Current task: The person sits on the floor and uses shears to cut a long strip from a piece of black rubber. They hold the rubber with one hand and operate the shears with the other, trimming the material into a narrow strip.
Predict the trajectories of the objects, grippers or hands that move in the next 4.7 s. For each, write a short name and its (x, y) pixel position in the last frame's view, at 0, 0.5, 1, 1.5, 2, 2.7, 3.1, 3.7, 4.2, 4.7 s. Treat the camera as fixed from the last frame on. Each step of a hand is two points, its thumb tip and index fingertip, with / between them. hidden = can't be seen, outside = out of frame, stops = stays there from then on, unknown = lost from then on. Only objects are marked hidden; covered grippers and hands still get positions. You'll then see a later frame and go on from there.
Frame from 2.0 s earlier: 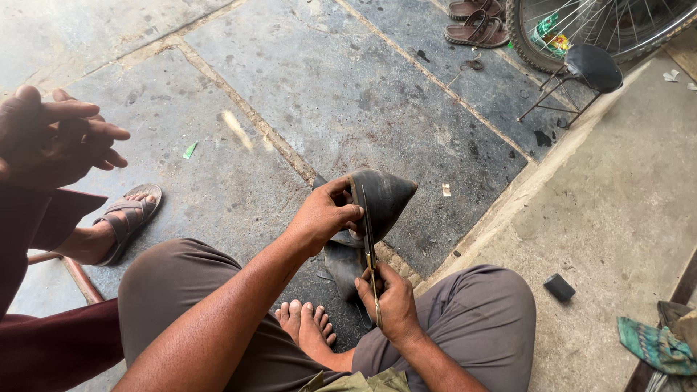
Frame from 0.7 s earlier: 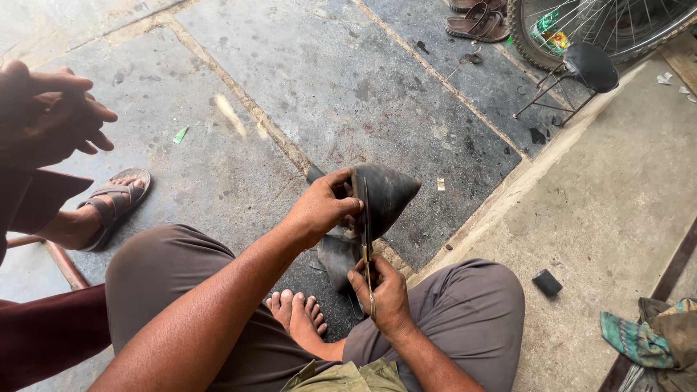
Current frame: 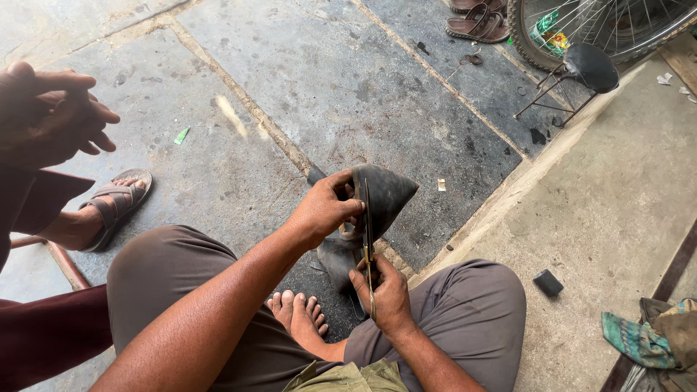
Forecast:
black rubber inner tube: (377, 201) (379, 204) (371, 201) (377, 200) (377, 208) (388, 215) (376, 205) (383, 214) (381, 215) (381, 222)
brass-handled shears: (368, 250) (366, 250) (363, 250) (366, 250) (365, 250) (382, 244) (367, 257) stops
left hand: (361, 207)/(366, 177) (359, 204)/(364, 176) (354, 192)/(356, 174) (358, 203)/(360, 173) (358, 207)/(364, 180) (371, 209)/(370, 181) (359, 210)/(359, 176) (366, 212)/(365, 185) (362, 201)/(366, 193) (359, 194)/(362, 191)
right hand: (351, 272)/(361, 271) (349, 273)/(359, 270) (352, 274)/(359, 274) (353, 273)/(361, 272) (346, 272)/(358, 268) (365, 267)/(373, 261) (355, 276)/(363, 277) stops

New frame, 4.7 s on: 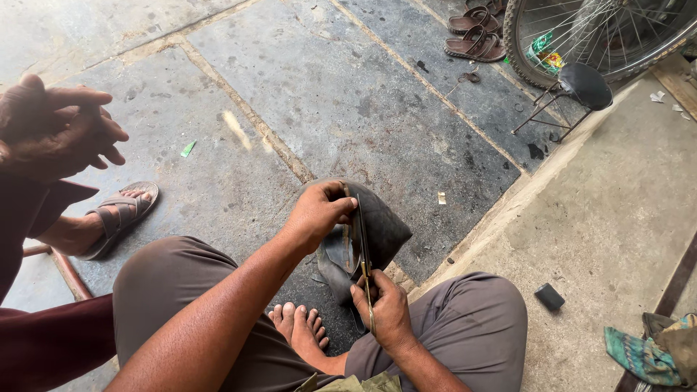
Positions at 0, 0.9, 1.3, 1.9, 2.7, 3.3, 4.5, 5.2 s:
left hand: (355, 201)/(358, 198) (354, 203)/(357, 206) (359, 210)/(362, 216) (355, 205)/(357, 209) (361, 206)/(365, 212) (353, 195)/(355, 200) (354, 188)/(361, 194) (350, 184)/(357, 187)

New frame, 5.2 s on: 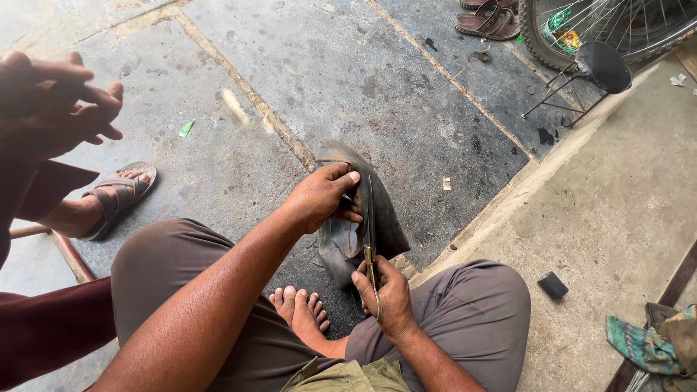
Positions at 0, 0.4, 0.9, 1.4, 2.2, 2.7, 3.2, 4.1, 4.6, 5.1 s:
black rubber inner tube: (382, 220) (381, 219) (380, 213) (379, 219) (377, 210) (378, 206) (373, 210) (373, 216) (375, 219) (379, 221)
left hand: (356, 175)/(363, 178) (355, 173)/(361, 182) (364, 186)/(368, 194) (359, 180)/(361, 188) (358, 177)/(365, 177) (365, 183)/(368, 191) (358, 177)/(366, 183) (360, 173)/(367, 179) (363, 181)/(365, 191) (367, 184)/(371, 192)

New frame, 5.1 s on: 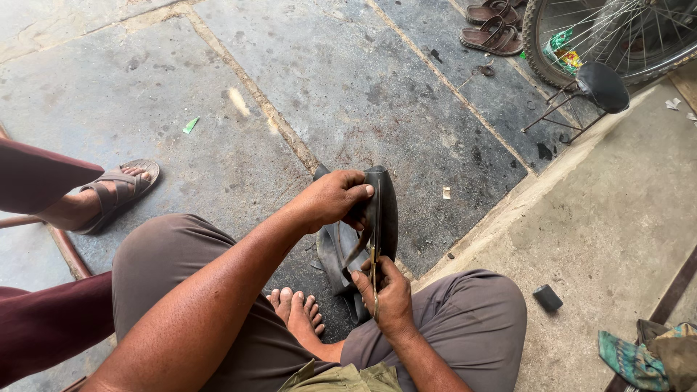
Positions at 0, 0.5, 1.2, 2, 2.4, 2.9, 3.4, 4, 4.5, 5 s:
black rubber inner tube: (383, 223) (381, 226) (379, 234) (351, 254) (332, 282) stops
brass-handled shears: (374, 253) (371, 253) (374, 253) (378, 251) (397, 249) (550, 336) outside stops
narrow black rubber strip: (358, 244) (358, 241) (358, 241) (363, 239) (366, 226) (361, 201) (377, 210) (352, 171) (438, 218) (570, 230)
left hand: (370, 186)/(372, 194) (367, 181)/(369, 187) (368, 194)/(368, 201) (375, 204)/(376, 211) (373, 199)/(372, 210) (364, 175)/(365, 181) (374, 197)/(380, 190) (304, 129)/(304, 124) (396, 268)/(398, 227) (366, 200)/(362, 204)
right hand: (353, 273)/(364, 272) (356, 274)/(364, 276) (356, 274)/(367, 274) (357, 272)/(369, 272) (379, 264)/(387, 263) (531, 350)/(560, 360) (554, 325)/(578, 325) (389, 248)/(394, 248) (471, 215)/(465, 209) unknown

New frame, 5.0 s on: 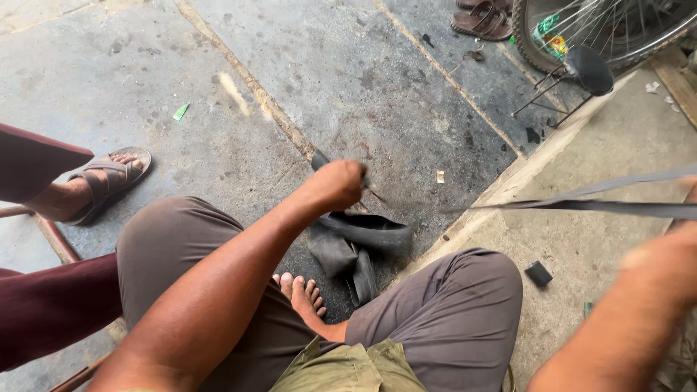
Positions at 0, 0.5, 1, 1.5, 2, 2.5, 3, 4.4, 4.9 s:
black rubber inner tube: (354, 240) (354, 240) (354, 240) (373, 240) (378, 240) (375, 245) (382, 223) (360, 202) (365, 199)
narrow black rubber strip: (566, 204) (409, 185) (465, 188) (547, 192) (674, 200) (603, 206) stops
small black block: (538, 274) (538, 274) (538, 274) (538, 274) (538, 274) (554, 271) hidden hidden hidden
left hand: (369, 179)/(364, 184) (421, 170)/(426, 160) (407, 215)/(398, 163) (345, 257)/(341, 252) (329, 278)/(335, 258) (327, 269)/(329, 266) (340, 254)/(340, 253) (387, 157)/(388, 156) (387, 157)/(385, 157)

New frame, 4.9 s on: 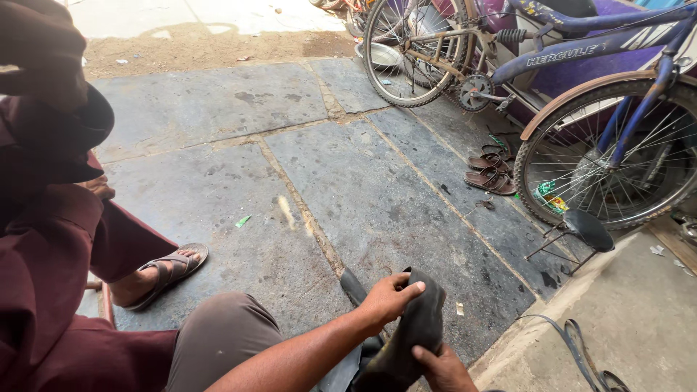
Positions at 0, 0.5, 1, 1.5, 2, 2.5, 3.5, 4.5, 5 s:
black rubber inner tube: (412, 327) (443, 338) (406, 316) (415, 334) (412, 329) (408, 342) (392, 345) (374, 334) (375, 331)
left hand: (422, 289)/(418, 288) (427, 374)/(416, 361) (418, 285)/(419, 291) (423, 368)/(409, 345) (414, 313)/(415, 308) (407, 295)/(408, 282) (417, 337)/(419, 331) stops
right hand: (420, 348)/(414, 335) (476, 320)/(468, 313) (411, 345)/(406, 332) (451, 326)/(448, 314) (441, 326)/(421, 308) (402, 367)/(403, 349) (427, 333)/(431, 328) (426, 331)/(427, 326) (429, 334)/(434, 330)

